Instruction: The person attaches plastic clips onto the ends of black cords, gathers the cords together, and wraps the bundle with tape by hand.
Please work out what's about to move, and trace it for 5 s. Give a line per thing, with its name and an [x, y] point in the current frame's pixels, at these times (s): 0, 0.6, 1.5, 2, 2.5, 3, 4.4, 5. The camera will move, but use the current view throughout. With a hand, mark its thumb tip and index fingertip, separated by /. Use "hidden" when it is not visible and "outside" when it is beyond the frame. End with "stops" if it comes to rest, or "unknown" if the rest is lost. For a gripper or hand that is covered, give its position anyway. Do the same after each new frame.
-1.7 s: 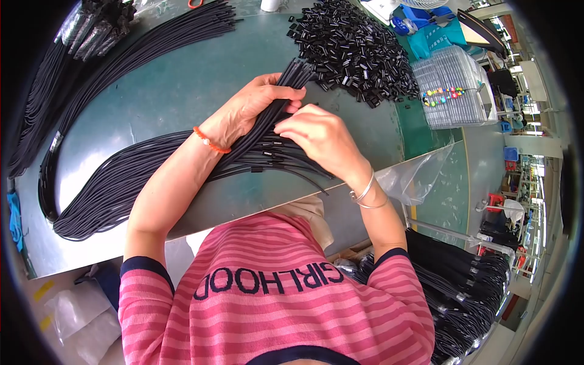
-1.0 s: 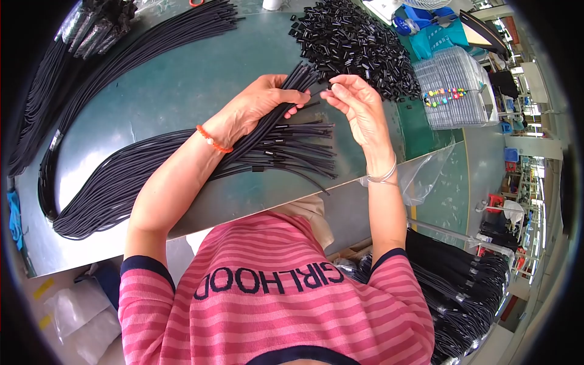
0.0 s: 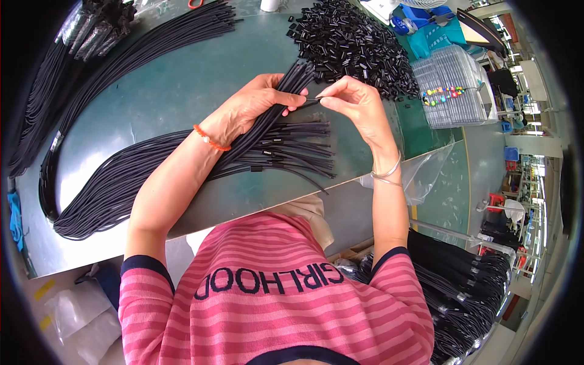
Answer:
black plastic clip: hidden [334, 89] [278, 147] hidden hidden hidden hidden hidden
black plastic clip: hidden hidden hidden [336, 101] [332, 96] [275, 141] hidden hidden
right hand: [324, 101]/[324, 95] [338, 91]/[340, 85] [298, 140]/[301, 134] [340, 105]/[342, 100] [342, 94]/[338, 91] [283, 141]/[284, 138] [331, 96]/[333, 90] [344, 92]/[350, 92]

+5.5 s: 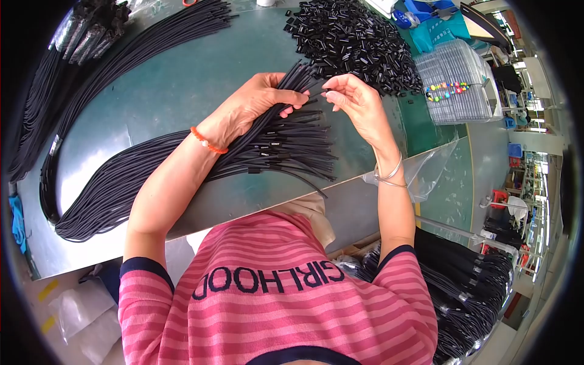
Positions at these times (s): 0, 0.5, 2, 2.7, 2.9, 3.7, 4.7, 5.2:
bundle of black cords: [254, 130] [252, 130] [252, 132] [253, 131] [254, 131] [258, 127] [246, 138] [207, 124]
black plastic clip: hidden hidden [325, 77] [277, 133] hidden hidden hidden hidden
left hand: [307, 100]/[305, 96] [302, 90]/[303, 91] [304, 90]/[301, 91] [300, 89]/[300, 91] [301, 89]/[301, 90] [304, 97]/[304, 99] [308, 87]/[297, 84] [279, 22]/[274, 28]
right hand: [326, 95]/[328, 92] [312, 105]/[316, 103] [332, 77]/[328, 72] [286, 136]/[287, 131] [337, 90]/[342, 90] [321, 91]/[318, 89] [273, 179]/[295, 111] [277, 161]/[290, 102]

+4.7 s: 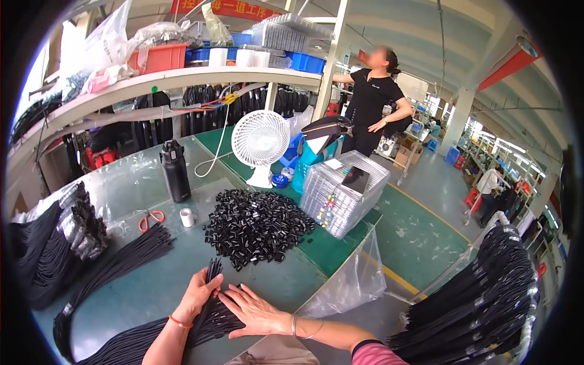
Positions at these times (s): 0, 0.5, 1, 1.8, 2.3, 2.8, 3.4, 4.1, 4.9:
bundle of black cords: [203, 315] [176, 307] [183, 315] [180, 310] [180, 303] [186, 301] [187, 307] [192, 298] [194, 296]
left hand: [223, 276]/[218, 277] [188, 249]/[189, 252] [215, 284]/[212, 276] [204, 292]/[209, 287] [208, 277]/[210, 280] [208, 276]/[211, 275] [210, 279]/[210, 275] [206, 271]/[207, 268] [207, 267]/[209, 267]
right hand: [229, 334]/[222, 292] [226, 323]/[219, 288] [225, 322]/[217, 287] [228, 319]/[218, 286] [229, 318]/[219, 285] [230, 316]/[220, 285] [229, 317]/[219, 286] [230, 321]/[219, 289] [229, 322]/[217, 288]

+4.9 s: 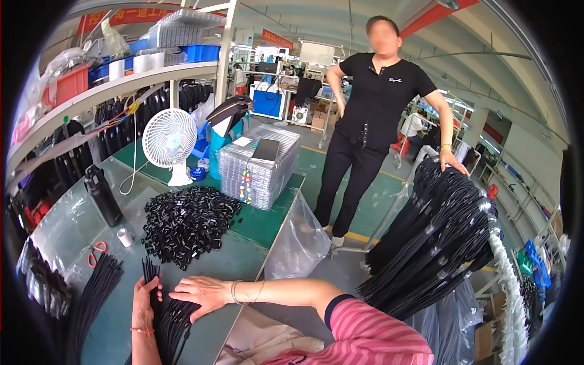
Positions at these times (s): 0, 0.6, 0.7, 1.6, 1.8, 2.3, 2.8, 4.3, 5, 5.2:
left hand: [156, 277]/[158, 277] [158, 278]/[161, 276] [158, 278]/[161, 276] [160, 280]/[161, 277] [160, 281]/[161, 276] [162, 282]/[163, 277] [163, 284]/[164, 278] [167, 279]/[168, 277] stops

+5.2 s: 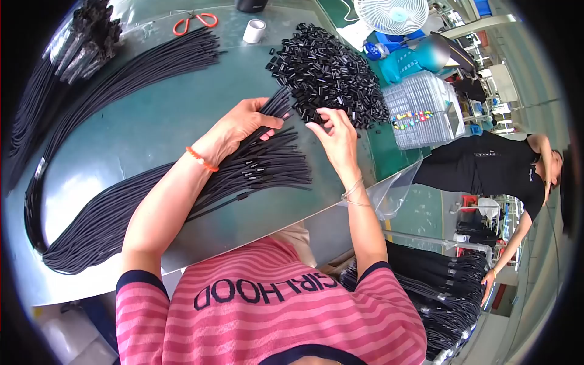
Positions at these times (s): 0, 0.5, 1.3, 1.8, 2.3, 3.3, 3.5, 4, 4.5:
black plastic clip: [320, 120] [301, 117] [242, 178] hidden hidden hidden hidden hidden hidden
black plastic clip: hidden hidden hidden hidden hidden [303, 104] [299, 105] [289, 118] hidden
left hand: [284, 124]/[285, 116] [286, 125]/[285, 119] [285, 114]/[283, 113] [283, 122]/[283, 121] [284, 124]/[284, 120] [280, 116]/[280, 113] [281, 118]/[280, 114] [282, 115]/[281, 114] [279, 109]/[279, 113]
right hand: [316, 122]/[321, 111] [306, 118]/[305, 111] [257, 187]/[251, 182] [307, 118]/[309, 113] [302, 119]/[302, 114] [305, 109]/[307, 98] [311, 105]/[306, 101] [288, 124]/[290, 121] [303, 126]/[299, 116]

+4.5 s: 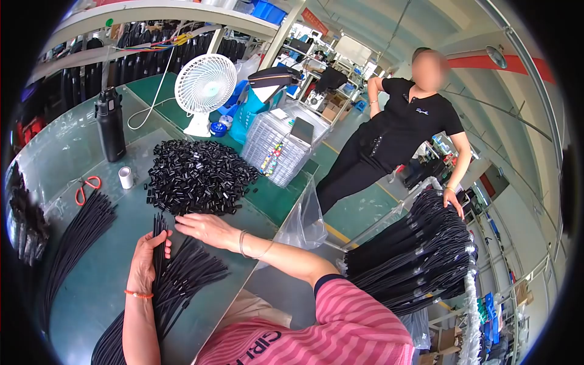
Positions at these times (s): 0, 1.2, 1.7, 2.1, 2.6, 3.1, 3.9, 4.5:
black plastic clip: hidden [180, 219] [175, 218] [175, 229] [177, 229] [173, 228] hidden hidden
black plastic clip: hidden hidden hidden hidden hidden hidden [173, 225] [165, 249]
right hand: [189, 231]/[182, 226] [189, 224]/[185, 220] [183, 223]/[181, 221] [182, 230]/[176, 228] [181, 227]/[177, 225] [177, 223]/[176, 222] [176, 223]/[177, 219] [171, 252]/[168, 248]

